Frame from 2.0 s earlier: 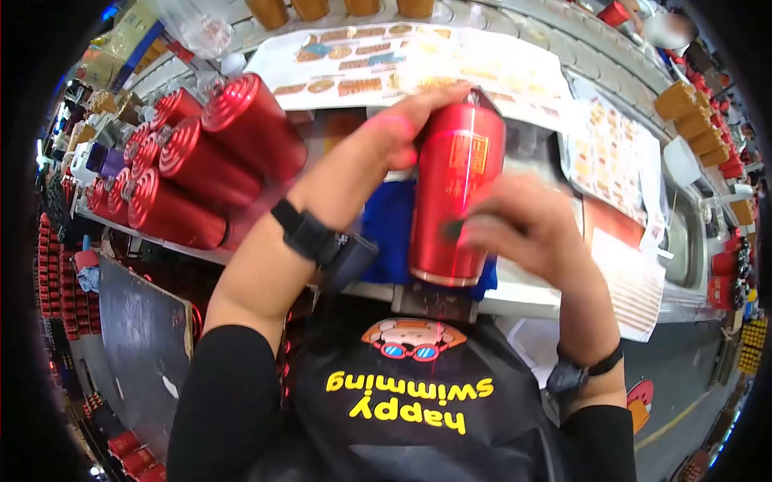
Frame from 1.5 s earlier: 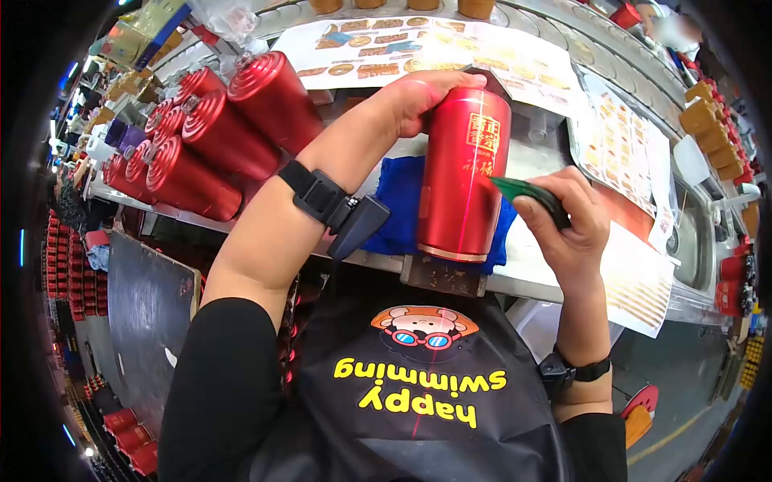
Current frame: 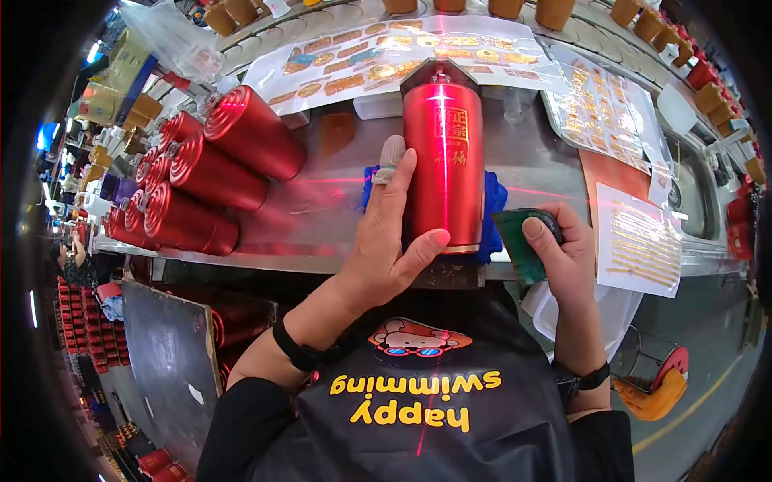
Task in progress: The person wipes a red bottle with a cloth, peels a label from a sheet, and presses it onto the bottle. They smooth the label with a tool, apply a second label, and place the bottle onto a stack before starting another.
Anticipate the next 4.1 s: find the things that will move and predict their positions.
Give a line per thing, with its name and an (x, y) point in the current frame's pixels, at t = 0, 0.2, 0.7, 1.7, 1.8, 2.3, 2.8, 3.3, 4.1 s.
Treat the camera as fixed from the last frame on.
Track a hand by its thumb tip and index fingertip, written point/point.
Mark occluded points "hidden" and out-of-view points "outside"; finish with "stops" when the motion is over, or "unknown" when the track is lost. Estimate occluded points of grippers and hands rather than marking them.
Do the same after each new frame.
red bottle with gold labels: (443, 165) (442, 164) (443, 164) (442, 164) (441, 165) (442, 165) (444, 170) (163, 379) outside
green scraper card: (526, 241) (530, 246) (479, 271) (484, 245) (473, 273) (488, 277) (543, 257) (493, 250) (286, 261)
left hand: (448, 239)/(403, 151) (462, 264)/(417, 156) (453, 265)/(400, 160) (451, 255)/(403, 163) (448, 255)/(397, 163) (428, 249)/(400, 160) (453, 75)/(455, 85) (102, 289)/(122, 260) outside
right hand: (525, 221)/(526, 220) (533, 227)/(533, 227) (495, 281)/(498, 271) (496, 265)/(495, 238) (496, 296)/(487, 273) (499, 284)/(498, 268) (538, 259)/(545, 249) (506, 254)/(500, 214) (269, 258)/(274, 229)

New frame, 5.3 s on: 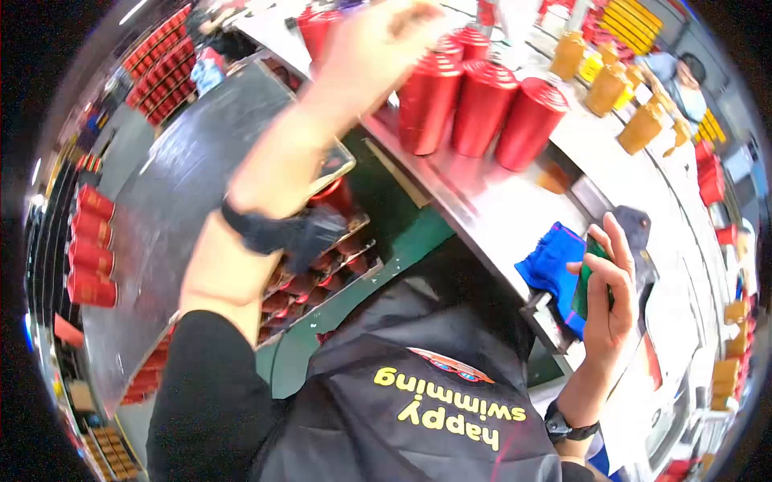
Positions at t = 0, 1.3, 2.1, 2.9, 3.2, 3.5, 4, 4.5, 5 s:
red bottle: (530, 123) (596, 280) (607, 277) (607, 264) stops
left hand: (434, 36)/(431, 23) (641, 196)/(642, 216) (646, 205)/(642, 219) (590, 310)/(632, 267) (697, 114)/(714, 186) (723, 151)/(730, 214) (717, 150)/(719, 185) (710, 152)/(703, 164) (691, 185)/(678, 227)
right hand: (598, 271)/(588, 257) (587, 329)/(632, 289) (593, 321)/(639, 290) (587, 327)/(618, 298) (611, 329)/(635, 308) (661, 351)/(669, 337) (683, 307)/(685, 299) (684, 281)/(689, 278) (693, 271)/(695, 273)

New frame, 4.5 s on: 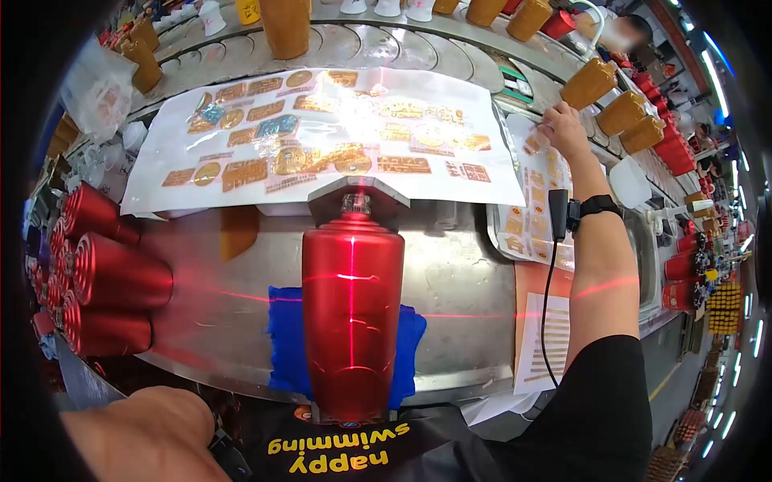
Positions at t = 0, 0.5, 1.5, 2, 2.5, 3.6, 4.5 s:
green scraper card: hidden hidden (562, 348) hidden hidden (416, 279) (414, 276)
gold Chinese-character label: hidden hidden (468, 396) (523, 213) (519, 272) (352, 313) (357, 313)
right hand: (541, 129)/(545, 120) (546, 118)/(550, 118) (491, 383)/(513, 367) (532, 194)/(537, 195) (550, 271)/(566, 262) (365, 280)/(381, 270) (365, 278)/(384, 269)

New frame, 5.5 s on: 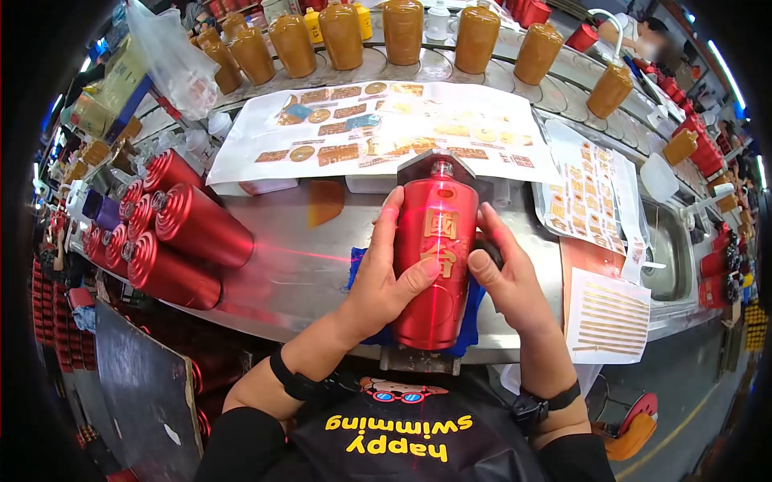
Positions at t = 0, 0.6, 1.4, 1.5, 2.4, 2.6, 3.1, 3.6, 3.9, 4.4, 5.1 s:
green scraper card: (486, 252) (484, 250) (489, 276) (495, 269) (500, 262) (500, 263) (505, 266) (507, 264) (504, 263) (503, 263) (483, 237)
left hand: (436, 262)/(400, 197) (430, 233)/(404, 187) (425, 227)/(406, 186) (423, 227)/(408, 187) (454, 237)/(404, 173) (456, 238)/(405, 172) (452, 261)/(401, 178) (438, 255)/(402, 184) (430, 250)/(403, 185) (437, 253)/(404, 185) (427, 243)/(407, 188)
right hand: (469, 254)/(483, 207) (465, 239)/(470, 205) (476, 240)/(472, 206) (484, 240)/(481, 206) (489, 242)/(487, 225) (493, 241)/(492, 226) (504, 242)/(502, 230) (505, 239)/(504, 226) (503, 239)/(503, 226) (504, 238)/(502, 225) (457, 242)/(480, 196)

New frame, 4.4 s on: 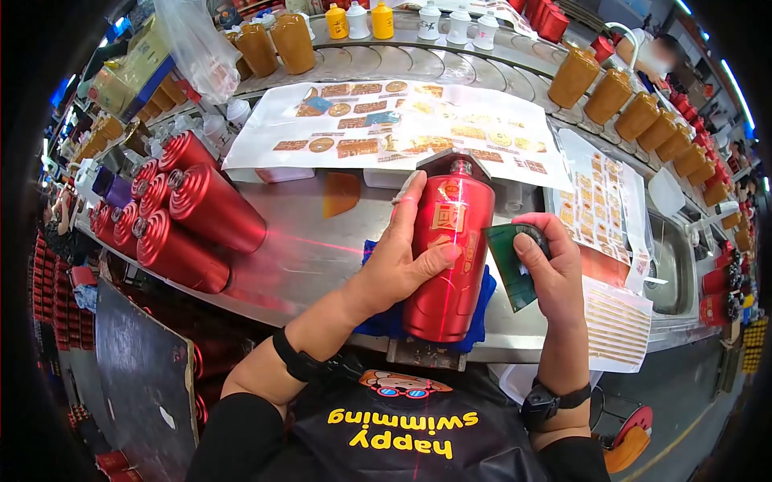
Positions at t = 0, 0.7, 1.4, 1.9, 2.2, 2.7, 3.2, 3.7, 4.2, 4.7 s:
green scraper card: (515, 261) (498, 235) (527, 220) (450, 185) (491, 198) (524, 266) (463, 247) (465, 300) hidden hidden
left hand: (454, 247)/(423, 180) (445, 237)/(426, 184) (449, 216)/(458, 169) (411, 237)/(392, 185) (422, 262)/(395, 193) (466, 319)/(479, 233) (435, 331)/(421, 244) (435, 338)/(413, 249) (441, 270)/(446, 192) (426, 276)/(431, 204)
right hand: (517, 237)/(516, 225) (473, 238)/(496, 196) (500, 231)/(517, 192) (456, 220)/(450, 201) (481, 229)/(480, 209) (516, 264)/(523, 252) (471, 248)/(476, 228) (465, 292)/(460, 273) (557, 146)/(536, 132) (547, 117)/(556, 119)

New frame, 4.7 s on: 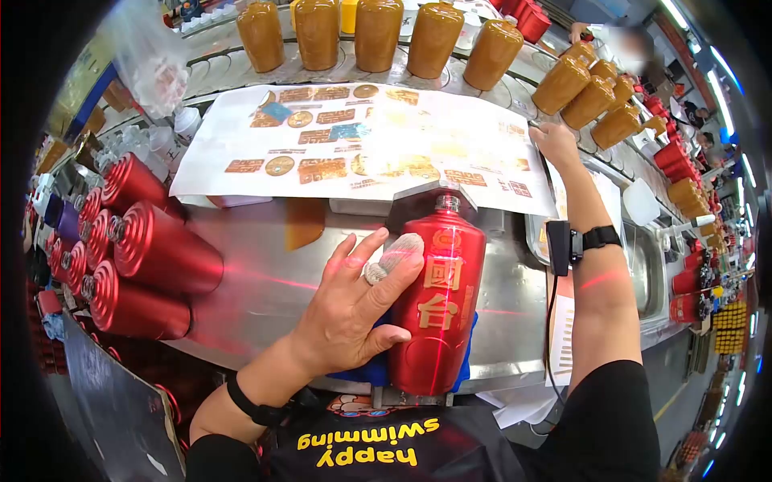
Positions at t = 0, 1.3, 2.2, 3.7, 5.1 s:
green scraper card: hidden (692, 201) (524, 365) (650, 263) (528, 373)
gold strip label with round emblem: hidden (521, 252) (431, 351) (470, 231) (430, 359)
left hand: (416, 341)/(419, 258) (444, 271)/(451, 243) (388, 345)/(382, 349) (414, 227)/(425, 190) (390, 338)/(383, 340)
right hand: (530, 129)/(538, 131) (647, 258)/(641, 240) (494, 351)/(498, 355) (579, 247)/(597, 258) (500, 360)/(504, 365)

